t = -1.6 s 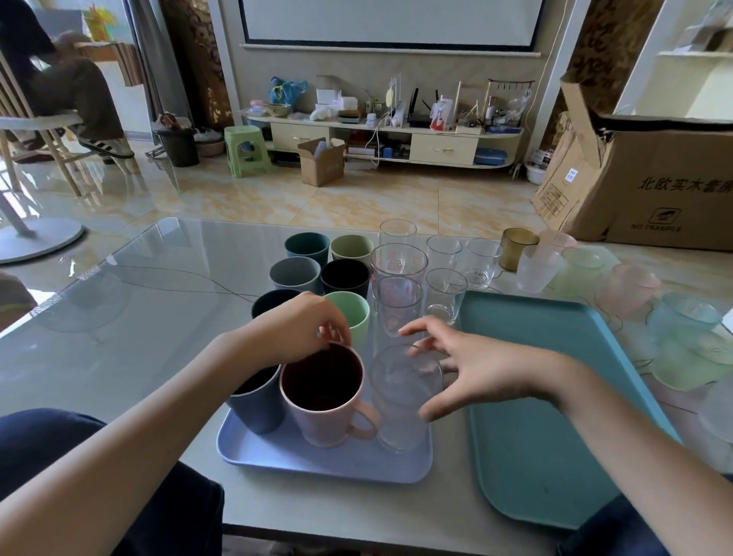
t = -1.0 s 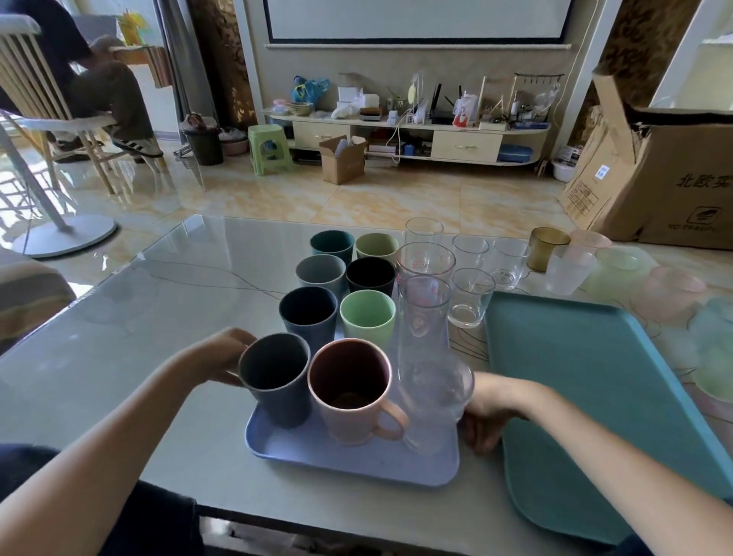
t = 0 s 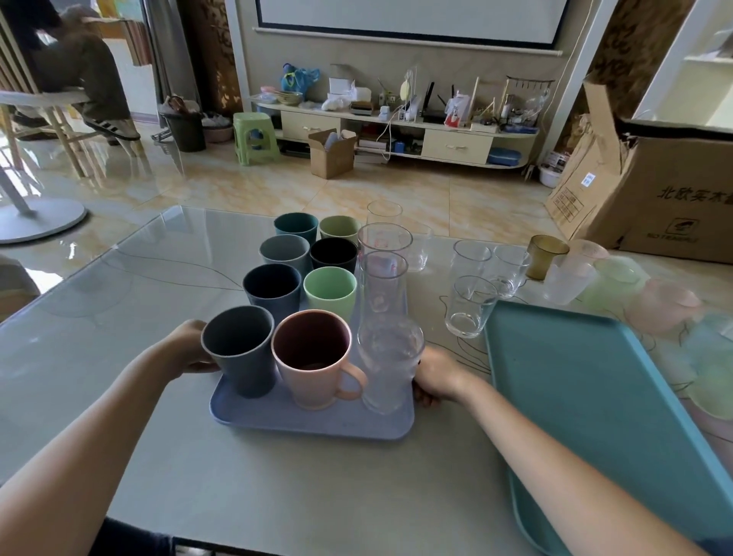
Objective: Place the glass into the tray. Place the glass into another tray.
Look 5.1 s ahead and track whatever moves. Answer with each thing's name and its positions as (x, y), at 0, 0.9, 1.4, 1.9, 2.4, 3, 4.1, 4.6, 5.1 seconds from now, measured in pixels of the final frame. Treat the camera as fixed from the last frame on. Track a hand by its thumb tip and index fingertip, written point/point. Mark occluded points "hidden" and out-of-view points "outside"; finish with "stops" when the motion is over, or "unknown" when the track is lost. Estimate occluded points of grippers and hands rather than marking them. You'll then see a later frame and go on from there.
lavender tray: (323, 361) (308, 360) stops
teal tray: (601, 418) (601, 418) (601, 418) (574, 428) stops
clear glass: (470, 306) (470, 306) (470, 306) (470, 306) (470, 306) (517, 307) (508, 306) stops
clear glass: (471, 260) (471, 260) (471, 260) (471, 260) (471, 260) (471, 260) (468, 258) (555, 327) (518, 345)
left hand: (221, 354)/(222, 350) (181, 291)/(193, 288) (522, 313)/(528, 308) (478, 398)/(492, 369) (480, 378)/(486, 353) (481, 373)/(485, 347) (481, 365)/(485, 345) (481, 364)/(484, 343) (479, 364)/(479, 340)
right hand: (403, 365)/(410, 386) (449, 366)/(453, 396) (649, 433)/(649, 405) (644, 448)/(624, 430) (460, 312)/(490, 276) (499, 297)/(535, 269) (451, 260)/(474, 233) (543, 320)/(558, 277) (504, 348)/(524, 299)

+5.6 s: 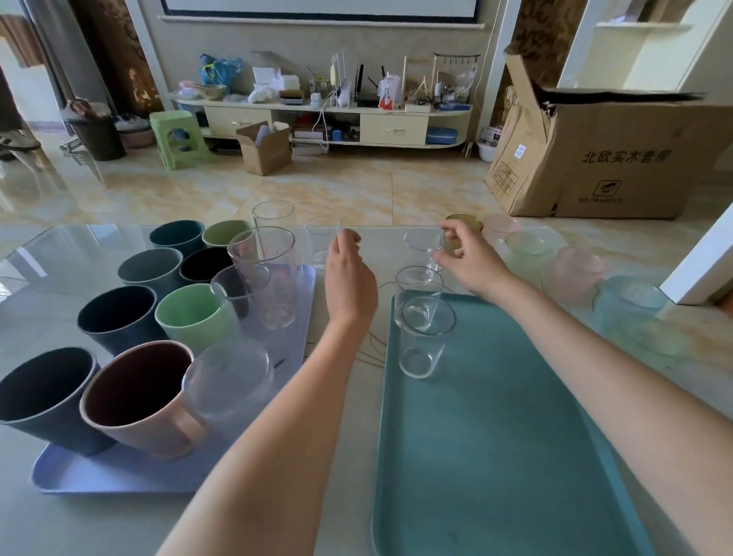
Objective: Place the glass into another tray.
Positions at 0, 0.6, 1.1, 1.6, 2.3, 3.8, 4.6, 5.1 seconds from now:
clear glass: (423, 249) (419, 253) (439, 206) (522, 343) (512, 368) (409, 452) (404, 446) (383, 442)
clear glass: (322, 244) (324, 234) (346, 188) (386, 285) (426, 403) (415, 389) stops
left hand: (344, 270)/(355, 242) (332, 246)/(329, 229) (364, 206)/(364, 195) (419, 314)/(408, 318) (433, 436)/(431, 427) (441, 529)/(421, 435) (427, 523)/(410, 426) (364, 386)/(373, 349)
right hand: (429, 249)/(437, 225) (395, 258)/(409, 226) (419, 200)/(441, 167) (503, 351)/(526, 289) (496, 361)/(522, 307) (396, 518)/(423, 372) (397, 526)/(425, 369) (442, 463)/(454, 340)

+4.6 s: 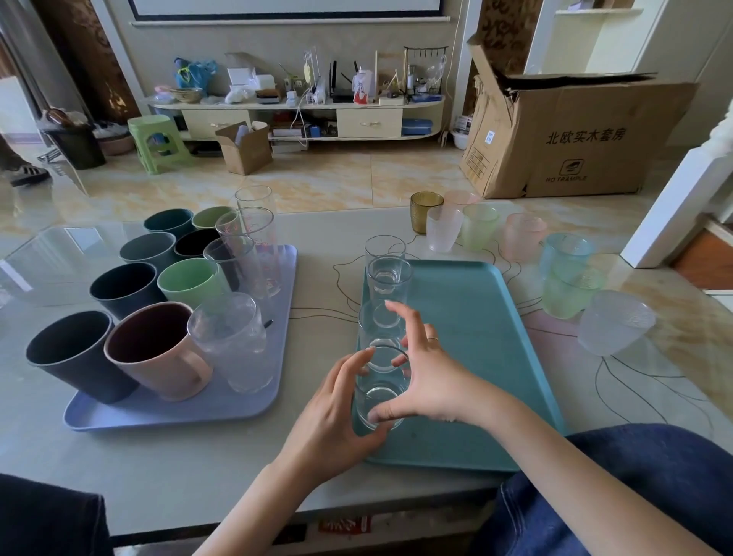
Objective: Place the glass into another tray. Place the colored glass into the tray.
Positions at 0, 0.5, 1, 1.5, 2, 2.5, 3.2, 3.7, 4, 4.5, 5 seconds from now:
amber textured glass: (425, 212) (425, 212) (425, 212) (425, 212) (416, 195) (396, 177) hidden hidden hidden hidden (370, 259)
frosted white glass: (443, 228) (443, 228) (443, 228) (443, 228) (440, 223) (399, 153) (346, 233) (346, 247) (344, 248) (348, 238) (381, 230)
pink textured glass: (459, 203) (459, 203) (459, 203) (459, 203) (452, 196) (386, 121) (324, 194) (326, 207) (328, 204) (329, 190) (350, 177)
green textured glass: (480, 227) (480, 227) (480, 227) (480, 227) (475, 226) (466, 211) (437, 233) (429, 257) stops
left hand: (390, 421)/(372, 348) (334, 320)/(340, 291) (413, 194)/(419, 192) (434, 213)/(447, 195) (434, 209)/(436, 207) (373, 147)/(372, 136) (320, 233)/(325, 225) (322, 249)/(325, 243) (319, 244)/(325, 237) (320, 231)/(327, 222) (370, 200)/(342, 218)
right hand: (363, 419)/(381, 301) (388, 357)/(405, 280) (463, 201)/(472, 185) (471, 201)/(455, 197) (468, 200)/(477, 190) (466, 219)/(457, 216) (439, 241)/(435, 234) (434, 264)/(426, 261) (439, 266)/(430, 263) (425, 245)/(421, 216) (374, 257)/(370, 189)

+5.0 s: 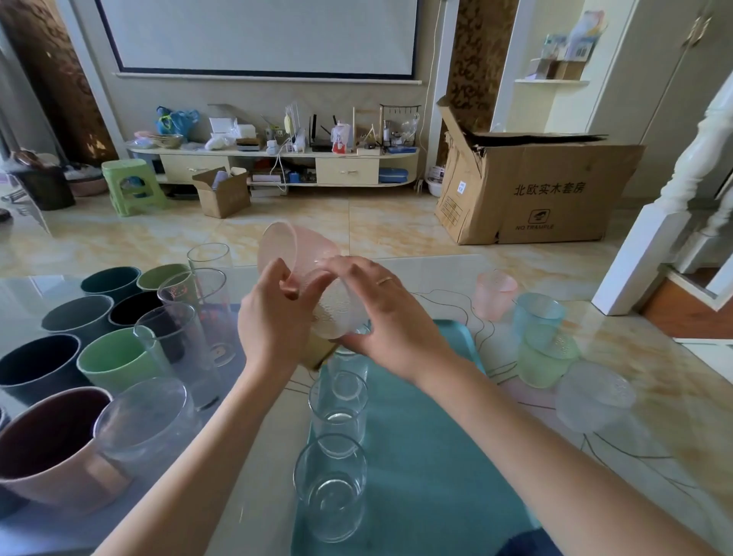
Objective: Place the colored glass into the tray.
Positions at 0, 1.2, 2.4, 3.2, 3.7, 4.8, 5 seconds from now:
amber textured glass: (317, 347) (308, 349) (331, 327) (351, 374) (437, 404) (413, 499) (410, 497)
frosted white glass: (336, 305) (393, 366) (401, 360) stops
pink textured glass: (298, 252) (305, 263) (451, 374) (404, 417) stops
left hand: (325, 270)/(294, 289) (311, 259)/(288, 290) (387, 286)/(342, 247) (416, 329)/(376, 288) (437, 325)/(444, 297) (405, 426)/(419, 425) (409, 403)/(414, 411)
right hand: (328, 335)/(322, 261) (388, 388)/(393, 331) (449, 413)/(467, 381) (408, 432)/(412, 360) (422, 423)/(424, 327) (431, 544)/(388, 446) (448, 534)/(401, 421)

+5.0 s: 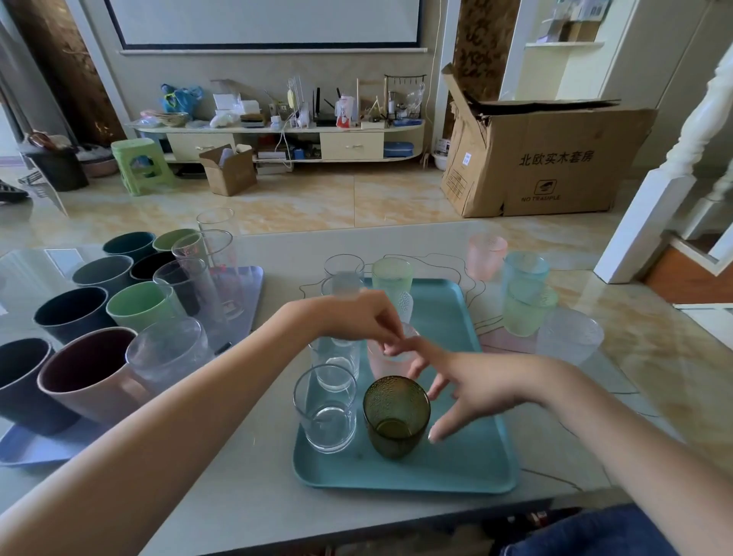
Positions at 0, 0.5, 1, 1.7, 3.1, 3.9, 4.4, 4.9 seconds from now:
pink textured glass: (486, 257) (486, 257) (486, 257) (486, 257) (486, 257) (486, 257) (489, 256) (479, 223)
green textured glass: (528, 308) (528, 308) (528, 308) (463, 265) (443, 277) stops
frosted white glass: (568, 337) (568, 337) (561, 342) (546, 338) (444, 309) stops
left hand: (395, 339)/(400, 347) (411, 315)/(415, 311) (480, 302)/(494, 293) (451, 258)/(456, 267) (391, 281)/(399, 285) (412, 258)/(420, 264) (474, 247)/(491, 238) (468, 228)/(474, 233)
right hand: (423, 437)/(386, 351) (478, 312)/(475, 296) (530, 341)/(558, 291) (523, 343)/(539, 304) (436, 325)/(442, 276) (449, 326)/(454, 273) (534, 292)/(527, 275) (519, 278)/(515, 274)

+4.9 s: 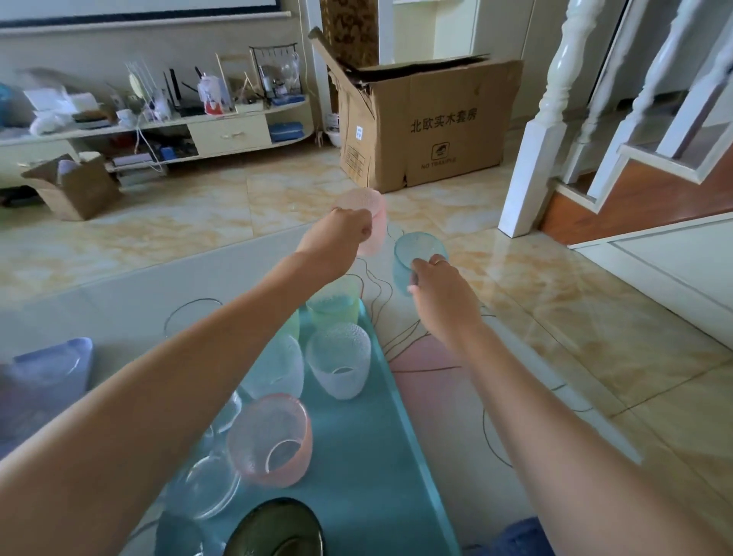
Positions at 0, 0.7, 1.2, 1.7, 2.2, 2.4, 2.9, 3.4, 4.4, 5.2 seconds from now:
teal tray: (304, 436) (304, 436) (304, 436) (304, 436) (304, 436) (304, 436) (304, 436) (304, 436) (304, 431) (289, 386)
pink textured glass: (363, 222) (282, 339) (277, 362) (323, 336) (397, 331) (413, 377) (389, 463) (395, 425) stops
blue textured glass: (418, 261) (398, 425) (346, 434) (307, 525) stops
left hand: (351, 232)/(360, 235) (254, 395)/(275, 390) (231, 442)/(249, 437) (285, 424)/(308, 418) (309, 466)/(329, 422) (330, 451)/(339, 420) (336, 447)/(339, 427) (312, 423)/(328, 399) (185, 481)/(167, 448) (136, 378)/(147, 362)
right hand: (422, 282)/(417, 277) (407, 441)/(415, 456) (359, 463)/(357, 439) (263, 465)/(263, 299) (338, 466)/(360, 303) (375, 520)/(360, 377) outside/(335, 478) outside/(330, 444) (429, 432)/(432, 460) (377, 299)/(382, 330)

